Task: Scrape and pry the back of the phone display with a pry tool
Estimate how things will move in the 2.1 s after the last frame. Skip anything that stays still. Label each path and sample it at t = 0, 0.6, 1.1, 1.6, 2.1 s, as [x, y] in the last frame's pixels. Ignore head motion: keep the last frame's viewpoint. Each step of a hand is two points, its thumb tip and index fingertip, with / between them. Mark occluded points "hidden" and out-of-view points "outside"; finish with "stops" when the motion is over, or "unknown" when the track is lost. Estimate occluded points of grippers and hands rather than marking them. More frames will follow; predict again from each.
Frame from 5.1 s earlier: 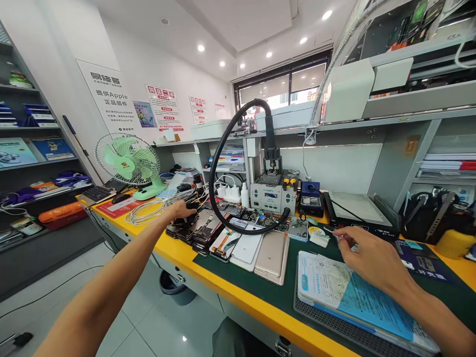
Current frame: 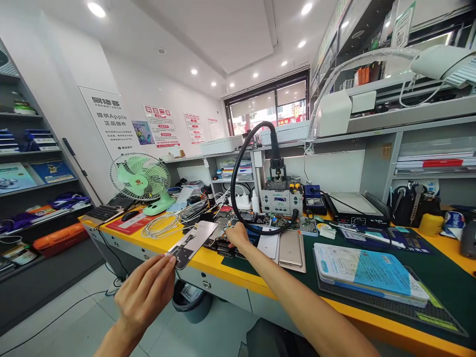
phone display with white and black back: [192, 244] [223, 241] [290, 220] [333, 217] [342, 228]
left hand: [170, 259]/[174, 260] [214, 265]/[212, 259] [215, 256]/[210, 246] [213, 252]/[210, 243] [244, 280]/[239, 275]
right hand: [219, 224]/[224, 225] [228, 234]/[228, 238] [296, 221]/[293, 216] [338, 216]/[339, 211] [343, 224]/[345, 223]

